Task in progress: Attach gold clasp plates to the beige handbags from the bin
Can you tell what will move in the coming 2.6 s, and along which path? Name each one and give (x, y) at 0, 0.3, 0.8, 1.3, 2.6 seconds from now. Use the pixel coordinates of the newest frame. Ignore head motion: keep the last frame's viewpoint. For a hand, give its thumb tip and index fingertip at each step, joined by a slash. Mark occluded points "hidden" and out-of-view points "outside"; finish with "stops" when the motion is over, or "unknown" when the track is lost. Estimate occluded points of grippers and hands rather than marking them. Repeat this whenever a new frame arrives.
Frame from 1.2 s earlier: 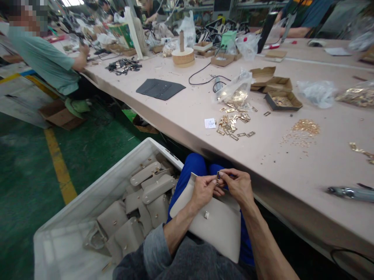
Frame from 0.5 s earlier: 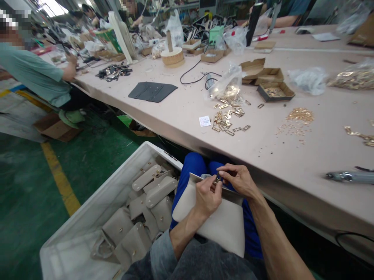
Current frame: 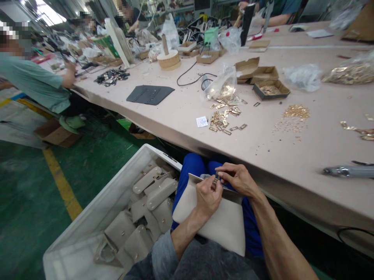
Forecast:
beige handbag: (212, 218) (212, 217) (212, 218) (212, 218) (217, 198)

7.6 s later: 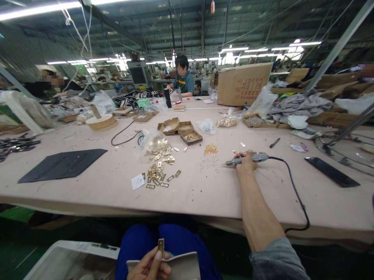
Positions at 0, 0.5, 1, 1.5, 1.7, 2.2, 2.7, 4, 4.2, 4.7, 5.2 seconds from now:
gray electric screwdriver: (248, 159) (248, 161) (248, 163) (249, 164) (249, 164) (250, 165) (251, 165) (251, 165) (251, 165) (252, 165) (232, 196)

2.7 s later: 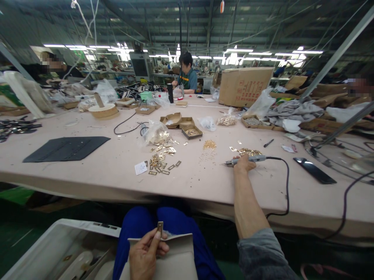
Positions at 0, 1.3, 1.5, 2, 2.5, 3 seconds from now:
beige handbag: (164, 260) (163, 260) (163, 261) (163, 261) outside outside
gray electric screwdriver: (245, 160) (245, 160) (245, 160) (246, 160) (227, 180) (182, 207)
left hand: (162, 232)/(163, 230) (163, 232)/(163, 229) (163, 231)/(164, 230) (162, 232)/(164, 230) (162, 231)/(168, 239) (161, 233)/(167, 239)
right hand: (245, 154)/(246, 156) (244, 154)/(245, 156) (243, 154)/(245, 156) (244, 153)/(247, 156) (220, 171)/(223, 174) (168, 199)/(174, 198)

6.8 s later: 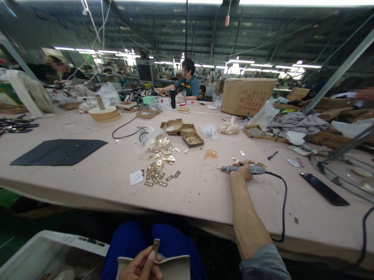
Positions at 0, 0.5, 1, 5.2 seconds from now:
beige handbag: hidden hidden (160, 273) outside
gray electric screwdriver: (244, 170) (245, 170) (249, 171) (242, 195)
right hand: (245, 162)/(248, 168) (245, 161)/(247, 167) (246, 161)/(250, 167) (241, 190)/(245, 204)

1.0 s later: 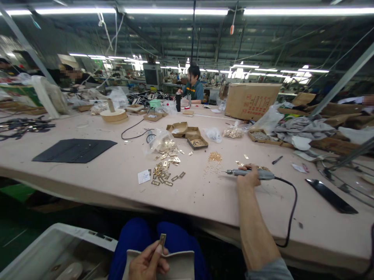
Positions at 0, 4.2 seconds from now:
beige handbag: (165, 267) outside
gray electric screwdriver: (252, 174) (246, 197)
left hand: (162, 244)/(164, 242) (165, 277)/(168, 271)
right hand: (250, 164)/(254, 170) (245, 192)/(248, 206)

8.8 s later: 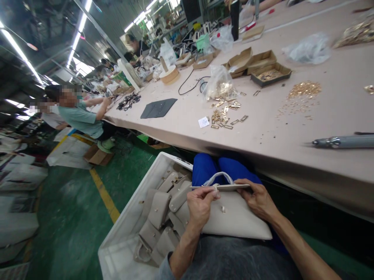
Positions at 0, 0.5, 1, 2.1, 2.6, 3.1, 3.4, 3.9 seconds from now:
beige handbag: (228, 213) (231, 213) (226, 205) hidden hidden (233, 207) (223, 211) (224, 212)
gold clasp plate: hidden hidden hidden hidden hidden (226, 170) (218, 181) (216, 184)
left hand: (218, 190)/(217, 188) (224, 189)/(226, 189) (210, 176)/(209, 178) unknown
right hand: (238, 189)/(234, 184) (239, 188)/(235, 182) (239, 186)/(234, 182) (249, 118)/(242, 116) unknown

